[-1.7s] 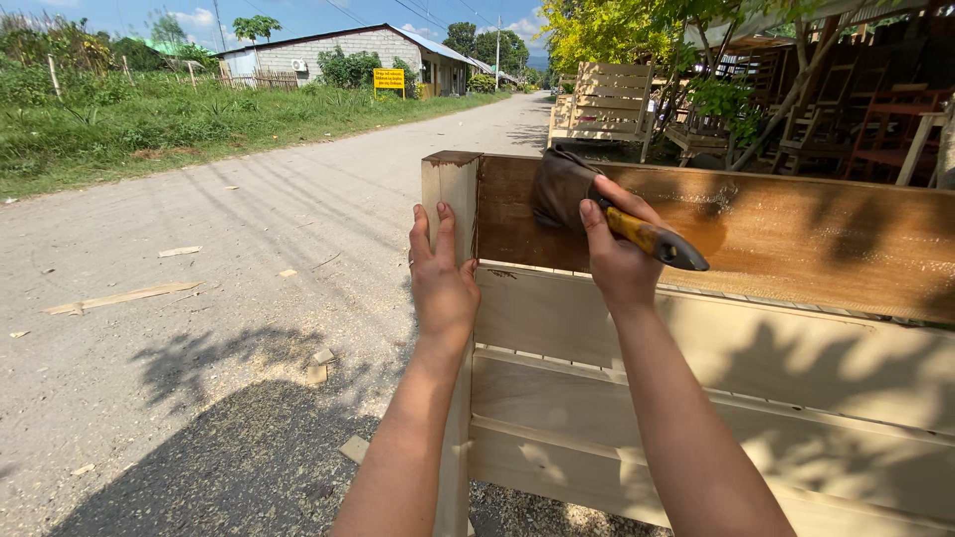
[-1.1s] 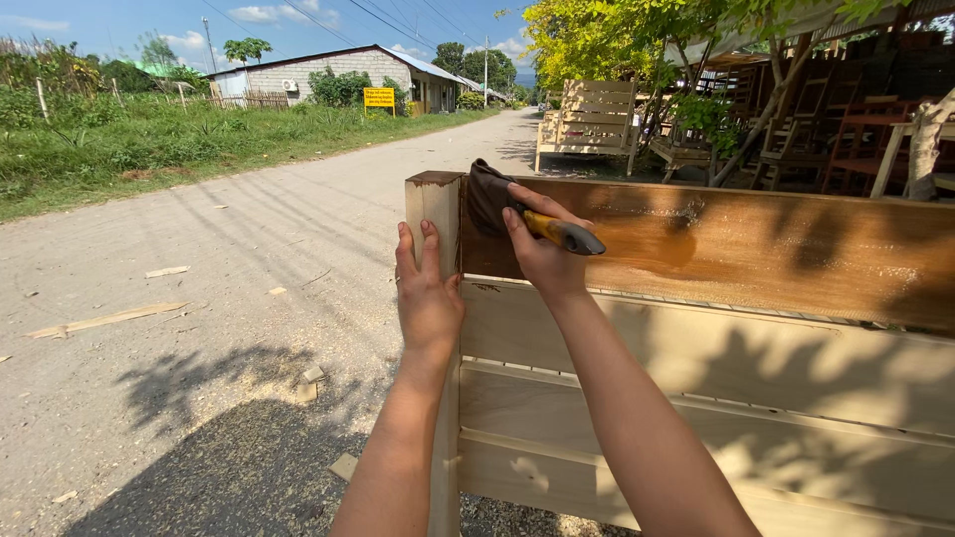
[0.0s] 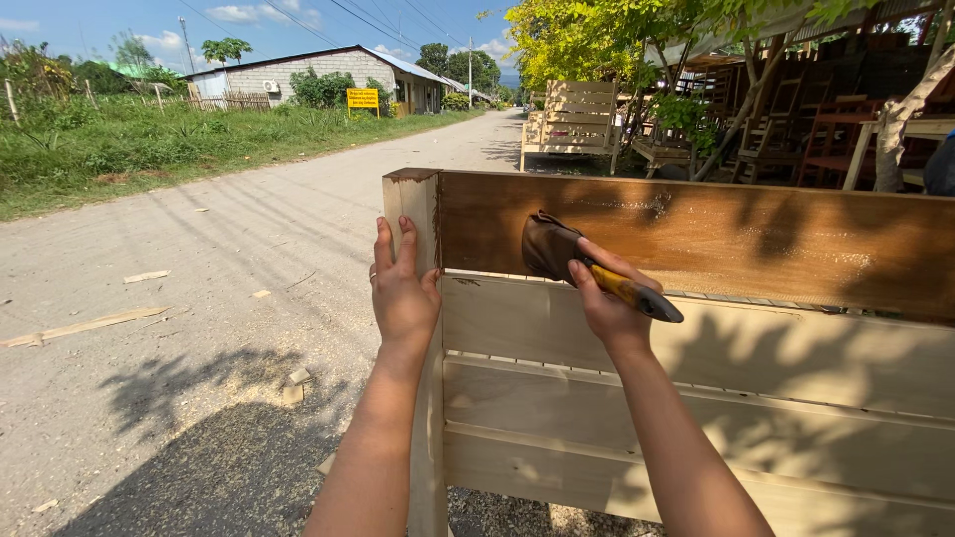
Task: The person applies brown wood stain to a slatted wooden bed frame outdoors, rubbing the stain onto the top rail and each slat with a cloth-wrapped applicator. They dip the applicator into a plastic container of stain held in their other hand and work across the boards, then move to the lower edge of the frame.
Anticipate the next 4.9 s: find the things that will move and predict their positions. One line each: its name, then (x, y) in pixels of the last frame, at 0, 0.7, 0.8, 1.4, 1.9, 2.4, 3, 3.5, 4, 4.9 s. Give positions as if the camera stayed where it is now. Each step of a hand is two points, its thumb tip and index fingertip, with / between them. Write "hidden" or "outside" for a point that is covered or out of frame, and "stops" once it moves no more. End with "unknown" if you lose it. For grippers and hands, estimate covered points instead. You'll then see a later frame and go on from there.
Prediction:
cloth-wrapped brush with yellow handle: (588, 265) (599, 293) (672, 307) (617, 323) (804, 363) (711, 307) (642, 290) (585, 265) (550, 222) (519, 295)
right hand: (571, 259)/(581, 237) (583, 274)/(594, 254) (659, 284)/(678, 266) (604, 300)/(617, 286) (804, 339)/(819, 333) (700, 281)/(717, 270) (623, 272)/(638, 255) (575, 257)/(582, 232) (529, 204)/(535, 185) (519, 293)/(515, 270)

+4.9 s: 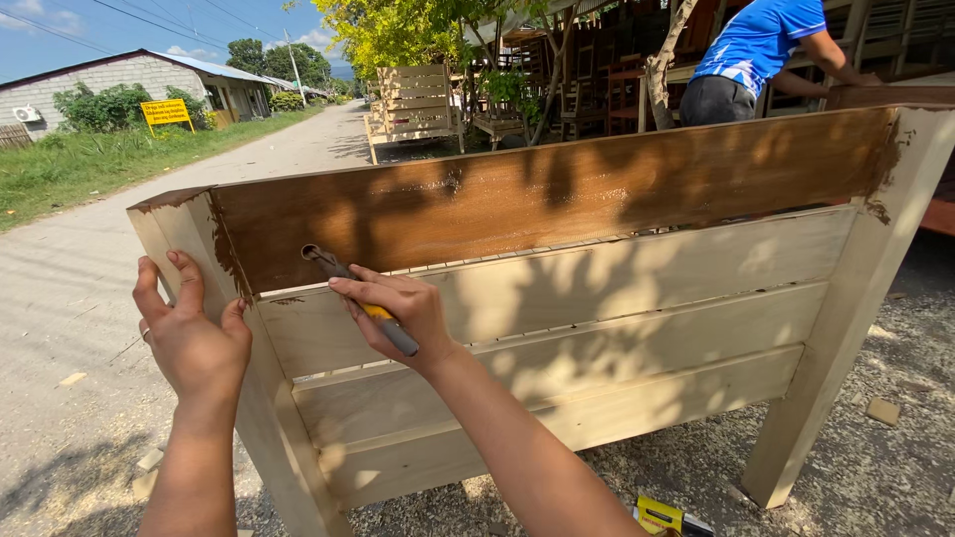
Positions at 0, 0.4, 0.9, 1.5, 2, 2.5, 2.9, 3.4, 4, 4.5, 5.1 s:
cloth-wrapped brush with yellow handle: (355, 294) (718, 233) (526, 301) (579, 215) (575, 267) (666, 241) (592, 256) (783, 414) outside (745, 442) (510, 168)
left hand: (243, 296)/(185, 237) (272, 292)/(197, 254) (414, 333)/(383, 282) (473, 343)/(449, 322) (485, 293)/(477, 300) (484, 323)/(473, 326) (439, 350)/(415, 327) (543, 420)/(542, 390) (560, 520)/(564, 492) (533, 396)/(533, 371) (436, 290)/(434, 268)
right hand: (356, 291)/(342, 268) (706, 222)/(715, 206) (519, 301)/(501, 294) (564, 218)/(557, 204) (554, 263)/(544, 251) (656, 237)/(658, 219) (575, 251)/(578, 234) (770, 395)/(789, 383) outside (754, 425)/(755, 406) (493, 161)/(500, 137)

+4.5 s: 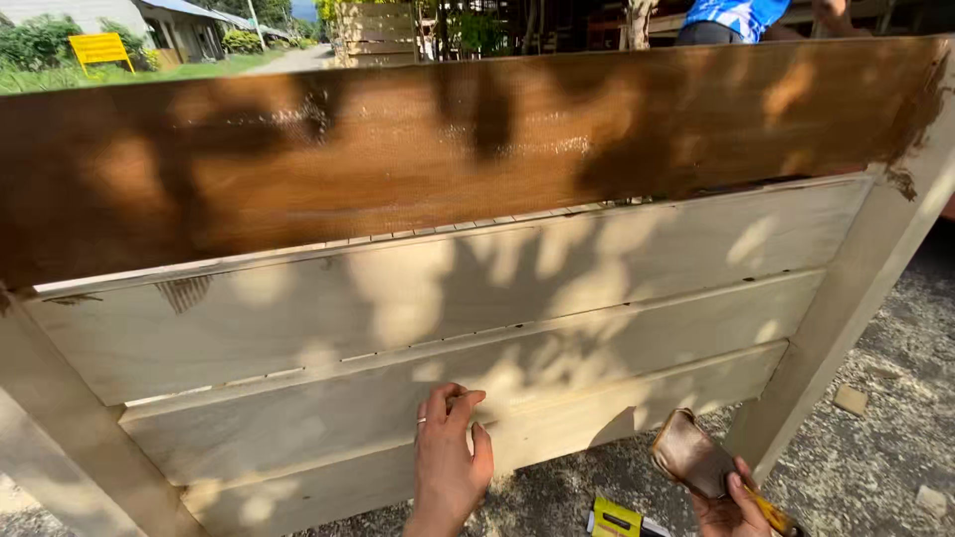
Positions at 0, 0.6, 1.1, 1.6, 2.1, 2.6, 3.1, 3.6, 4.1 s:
cloth-wrapped brush with yellow handle: (724, 476) (439, 140) (464, 135) (224, 147) (724, 163) outside (760, 163) (407, 259) (884, 211)
left hand: (477, 421)/(480, 392) (338, 302)/(338, 271) (314, 320)/(317, 292) (259, 329)/(260, 302) (293, 325)/(292, 296) (251, 390)/(235, 364) (368, 322)/(368, 294) (340, 348)/(342, 315) (414, 366)/(416, 336)
right hand: (736, 458)/(739, 433) (413, 129)/(426, 95) (434, 129)/(446, 96) (186, 141)/(185, 98) (711, 156)/(731, 126) outside (745, 143)/(776, 124) (403, 268)/(392, 235) (856, 178)/(888, 156)

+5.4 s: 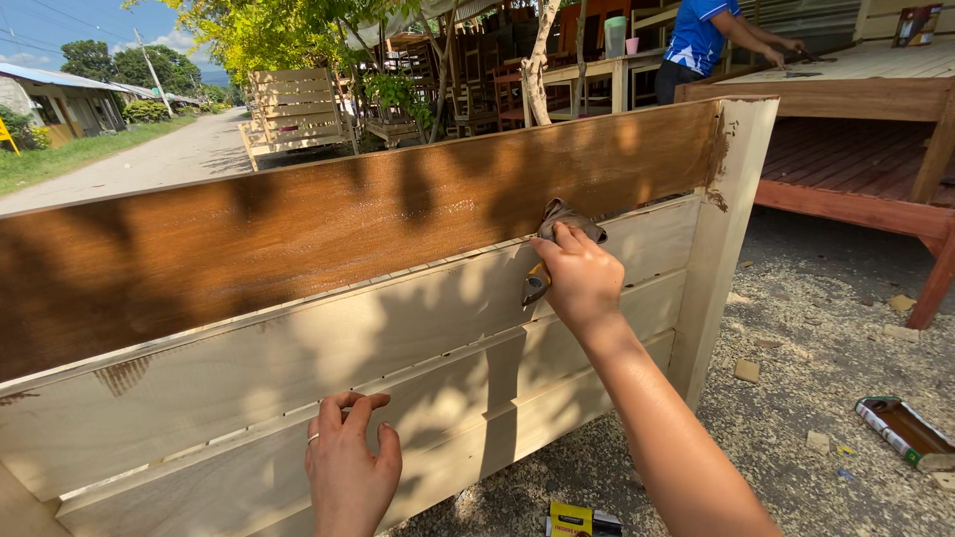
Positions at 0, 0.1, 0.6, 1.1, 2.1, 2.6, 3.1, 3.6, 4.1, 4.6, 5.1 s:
cloth-wrapped brush with yellow handle: (555, 248) (560, 239) (511, 254) (522, 225) (423, 283) (387, 261) (726, 168) (607, 189) (403, 271) (684, 195) (604, 194)
left hand: (383, 431)/(383, 403) (383, 433)/(383, 405) (362, 430)/(362, 401) (350, 429)/(349, 401) (363, 420)/(364, 392) (373, 417)/(374, 389) (357, 427)/(358, 397) (405, 408)/(407, 376) (417, 416)/(417, 389) (421, 426)/(424, 399) (407, 431)/(407, 403)
right hand: (547, 261)/(534, 237) (543, 265)/(532, 239) (505, 264)/(491, 238) (514, 237)/(501, 202) (427, 298)/(410, 275) (381, 269)/(376, 245) (709, 148)/(723, 128) (601, 184)/(592, 165) (391, 279)/(375, 250) (668, 178)/(679, 161) (581, 204)/(568, 187)

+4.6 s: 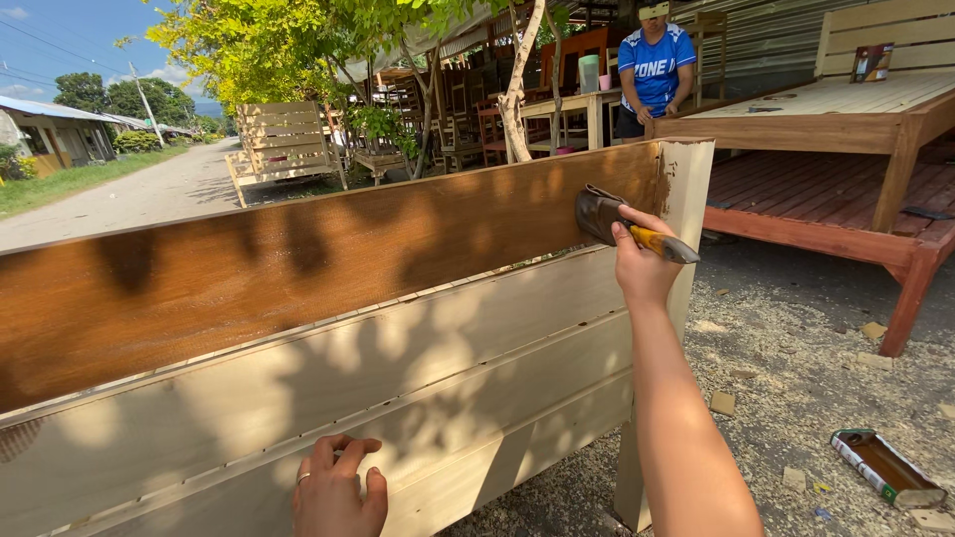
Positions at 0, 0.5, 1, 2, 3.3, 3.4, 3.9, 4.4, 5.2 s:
cloth-wrapped brush with yellow handle: (627, 228) (547, 228) (604, 213) (623, 209) (225, 300) (119, 314) (520, 222) (677, 147) (664, 222)
left hand: (372, 472)/(376, 442) (354, 479)/(357, 448) (341, 485)/(343, 453) (335, 483)/(335, 448) (349, 447)/(352, 415) (350, 447)/(350, 418) (404, 450)/(414, 418) (479, 446)/(485, 414) (487, 453)/(493, 422)
right hand: (610, 212)/(619, 196) (526, 238)/(512, 222) (597, 210)/(592, 191) (611, 191)/(623, 176) (218, 317)/(187, 302) (102, 336)/(93, 317) (504, 210)/(517, 189) (659, 143)/(660, 131) (645, 211)/(647, 202)

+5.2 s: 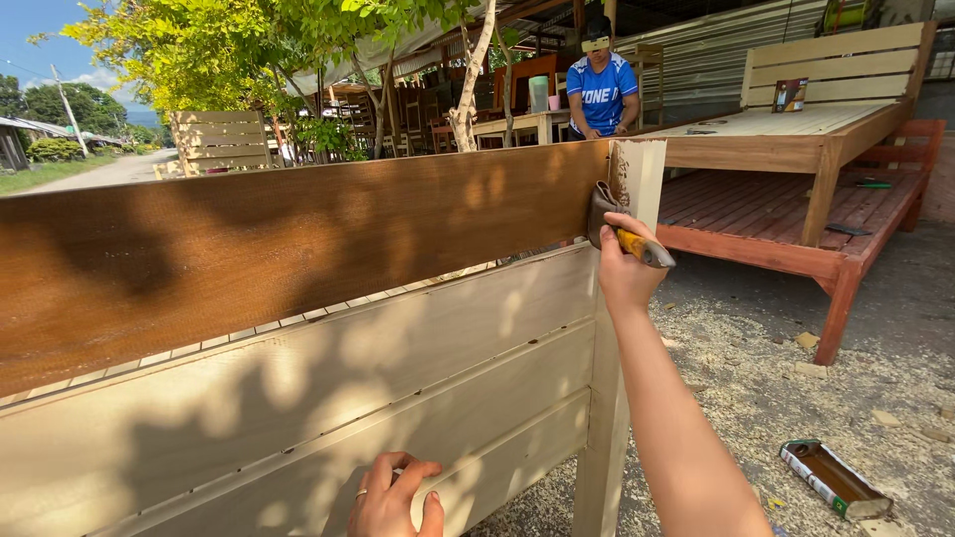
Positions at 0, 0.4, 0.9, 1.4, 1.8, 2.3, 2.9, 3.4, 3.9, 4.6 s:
cloth-wrapped brush with yellow handle: (621, 230) (623, 227) (96, 378) outside (285, 339) outside outside outside outside (345, 438)
left hand: (431, 494)/(438, 457) (400, 516)/(406, 481) outside/(272, 529) outside outside outside outside outside outside outside/(155, 529)
right hand: (601, 219)/(603, 209) (602, 210)/(601, 199) (80, 394)/(55, 347) outside (262, 335)/(279, 315) outside/(473, 530) outside outside outside (326, 437)/(345, 394)

